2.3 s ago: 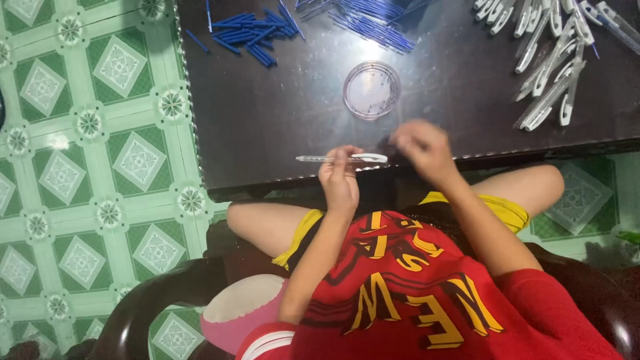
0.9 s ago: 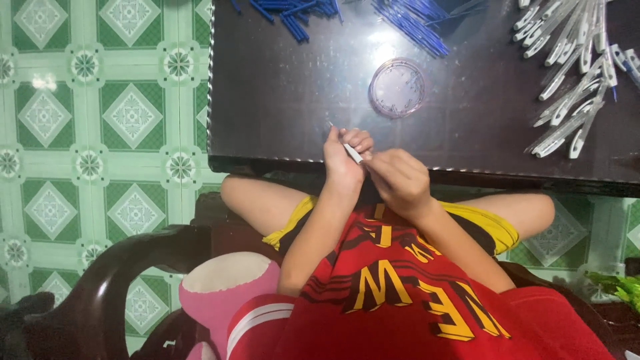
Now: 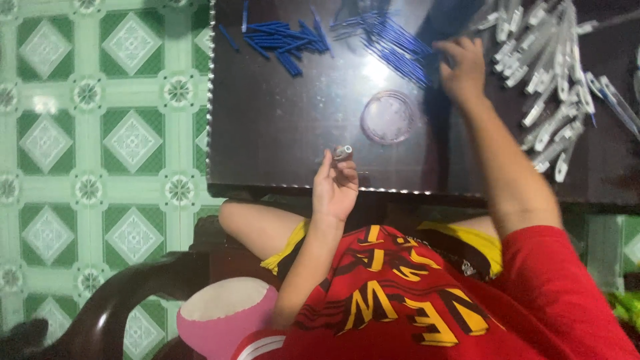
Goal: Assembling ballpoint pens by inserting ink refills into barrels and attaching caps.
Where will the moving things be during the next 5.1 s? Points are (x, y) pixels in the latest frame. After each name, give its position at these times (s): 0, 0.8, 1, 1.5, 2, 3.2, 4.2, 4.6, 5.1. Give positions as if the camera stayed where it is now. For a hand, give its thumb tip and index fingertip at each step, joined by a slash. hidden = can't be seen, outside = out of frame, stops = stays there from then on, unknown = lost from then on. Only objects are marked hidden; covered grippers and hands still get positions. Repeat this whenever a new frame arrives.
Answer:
clear pen barrel with white clip: (343, 153) (328, 158) (331, 158) (328, 165) (340, 175) (314, 173) (301, 174) (283, 183) (278, 183)
thin blue ink refill: hidden (389, 144) (388, 153) (388, 161) (382, 180) (311, 173) (303, 174) (286, 182) (292, 175)
left hand: (327, 150)/(339, 148) (348, 150)/(342, 148) (353, 152)/(346, 150) (346, 157)/(343, 156) (371, 176)/(362, 170) (339, 162)/(340, 159) (317, 163)/(321, 157) (303, 169)/(308, 164) (294, 168)/(294, 165)
right hand: (445, 61)/(431, 43) (401, 154)/(392, 148) (398, 156)/(390, 157) (403, 163)/(403, 168) (394, 186)/(397, 190) (387, 131)/(381, 126) (378, 95)/(376, 96) (308, 77)/(309, 62) (323, 76)/(329, 72)

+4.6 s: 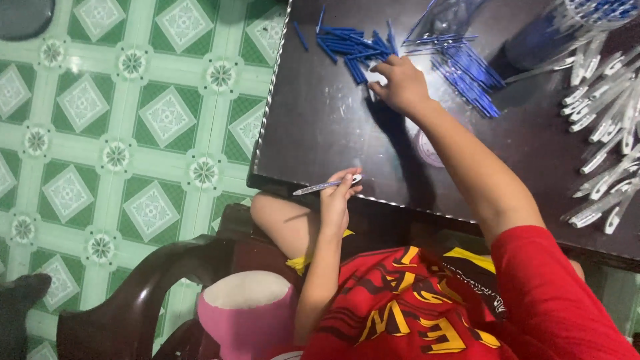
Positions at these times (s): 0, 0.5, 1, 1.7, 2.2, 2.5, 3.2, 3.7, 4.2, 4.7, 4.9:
clear pen barrel with white clip: (328, 185) (321, 183) (329, 171) (356, 181) (360, 181) (373, 181) (426, 210) (470, 206) (465, 187) (447, 253) (463, 277)
thin blue ink refill: (331, 184) (336, 178) (361, 168) (393, 186) (396, 188) (411, 189) (418, 202) (473, 202) (463, 177) (434, 248) (450, 275)
blue pen plunger cap: hidden (371, 79) (427, 176) (460, 198) (466, 202) (457, 200) hidden hidden (473, 275) (551, 292) (572, 294)
left hand: (350, 174)/(356, 170) (340, 171)/(340, 169) (349, 161)/(357, 156) (382, 177)/(390, 175) (388, 179)/(397, 178) (405, 181)/(416, 179) (447, 216)/(471, 227) (482, 232)/(508, 244) (467, 229)/(510, 263) (507, 289)/(530, 266) (511, 297)/(517, 263)
right hand: (369, 85)/(372, 71) (382, 87)/(388, 84) (445, 189)/(445, 180) (490, 207)/(486, 201) (492, 206)/(488, 208) (486, 209)/(485, 208) (461, 251)/(466, 251) (464, 252)/(458, 240) (473, 281)/(478, 263) (572, 306)/(539, 274) (600, 303)/(560, 276)

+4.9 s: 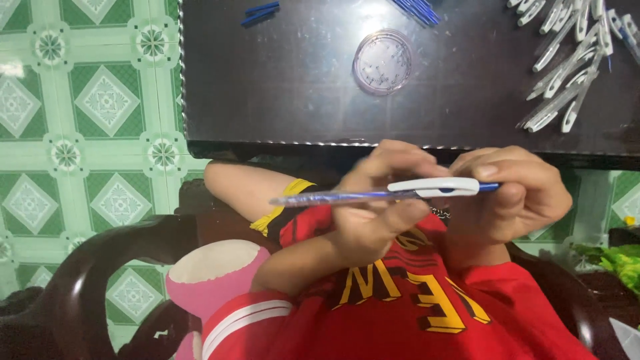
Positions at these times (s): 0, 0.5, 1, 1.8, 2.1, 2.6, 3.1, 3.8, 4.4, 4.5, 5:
clear pen barrel with white clip: (378, 195) (385, 234) (384, 240) (520, 39) hidden hidden hidden hidden hidden hidden hidden
thin blue ink refill: (364, 196) (369, 237) (368, 243) (505, 39) hidden hidden hidden hidden hidden hidden hidden
blue pen plunger cap: (484, 187) (498, 212) (499, 213) (601, 40) hidden hidden hidden hidden hidden hidden hidden
thin blue ink refill: hidden hidden hidden hidden hidden hidden hidden (510, 56) (471, 57) (444, 42) hidden
left hand: (419, 203)/(424, 166) (374, 235)/(399, 220) (376, 238)/(404, 223) (350, 84)/(342, 70) (312, 62)/(291, 54) (313, 68)/(292, 61) (312, 66)/(291, 59) (309, 61)/(289, 53) (336, 67)/(331, 60) (357, 66)/(353, 57) (368, 63)/(364, 65)
right hand: (513, 191)/(482, 174) (537, 219)/(500, 199) (540, 228)/(502, 200) (569, 21)/(590, 29) unknown

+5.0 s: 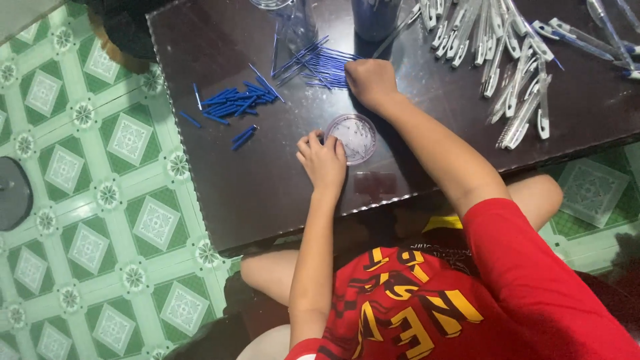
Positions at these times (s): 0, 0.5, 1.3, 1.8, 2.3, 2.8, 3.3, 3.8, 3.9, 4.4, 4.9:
clear pen barrel with white clip: hidden hidden hidden (436, 36) (414, 88) (364, 136) (361, 152) (368, 167) (366, 169) (379, 173) (379, 166)
left hand: (338, 143)/(337, 144) (341, 150)/(336, 150) (338, 145)/(337, 137) (333, 143)/(333, 131) (328, 137)/(332, 127) (340, 142)/(344, 132) (342, 160)/(349, 151) (350, 168)/(356, 163) (352, 170)/(357, 166) (365, 169)/(370, 167) (380, 174)/(373, 157)
right hand: (350, 71)/(356, 77) (431, 54)/(446, 42) (430, 58)/(438, 53) (436, 51)/(435, 27) (451, 75)/(434, 46) (363, 135)/(358, 132) (361, 150)/(354, 148) (370, 172)/(359, 157) (371, 175)/(360, 161) (374, 177)/(377, 160) (380, 169)/(380, 155)

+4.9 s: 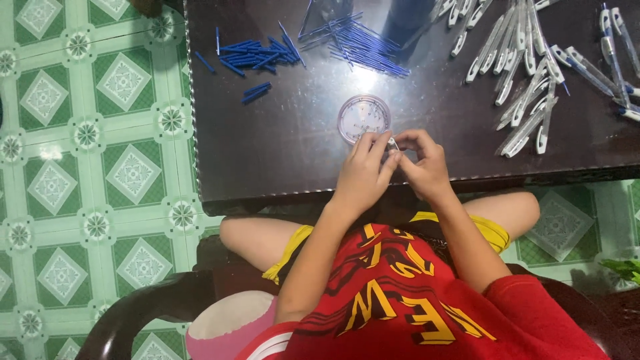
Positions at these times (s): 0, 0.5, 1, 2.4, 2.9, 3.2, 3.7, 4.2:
clear pen barrel with white clip: (395, 146) (371, 149) (343, 158) (349, 182) (349, 170) (348, 169) (350, 165) (342, 160)
thin blue ink refill: hidden hidden hidden (385, 164) (391, 150) (394, 147) (388, 152) (371, 144)
clear pen barrel with white clip: hidden hidden hidden (516, 139) (516, 139) (516, 139) (516, 139) (533, 126)
left hand: (397, 152)/(392, 135) (339, 132)/(341, 126) (342, 131)/(347, 125) (363, 176)/(369, 167) (364, 167)/(372, 160) (367, 167)/(375, 161) (368, 163)/(374, 154) (356, 156)/(361, 150)
right hand: (393, 151)/(397, 137) (401, 93)/(405, 80) (397, 64)/(397, 61) (406, 152)/(405, 153) (416, 135)/(413, 136) (418, 135)/(415, 135) (393, 150)/(392, 129) (510, 131)/(523, 142)

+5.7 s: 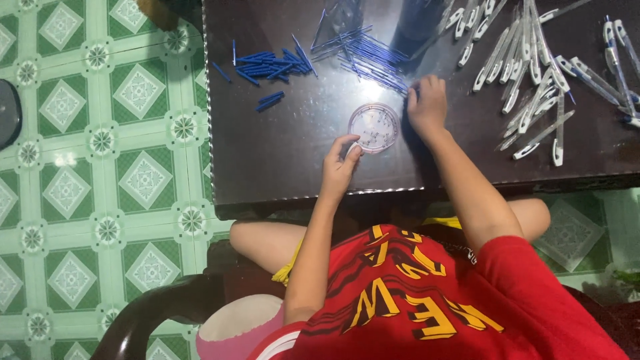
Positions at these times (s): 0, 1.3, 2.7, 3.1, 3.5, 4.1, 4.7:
clear pen barrel with white clip: (350, 151) (307, 202) (358, 202) (361, 203) (356, 212) (356, 225) (356, 232)
thin blue ink refill: hidden (307, 203) (359, 199) (362, 200) (356, 212) (370, 205) (376, 216)
blue pen plunger cap: hidden hidden (381, 144) (384, 155) (387, 164) (401, 179) (404, 195)
left hand: (359, 145)/(358, 137) (302, 174)/(305, 169) (371, 175)/(380, 166) (371, 176)/(380, 169) (368, 188)/(379, 181) (370, 199)/(382, 190) (379, 208)/(392, 203)
right hand: (412, 88)/(413, 89) (283, 100)/(273, 95) (379, 154)/(386, 116) (384, 164)/(382, 135) (396, 171)/(381, 158) (399, 184)/(388, 176) (405, 192)/(396, 192)

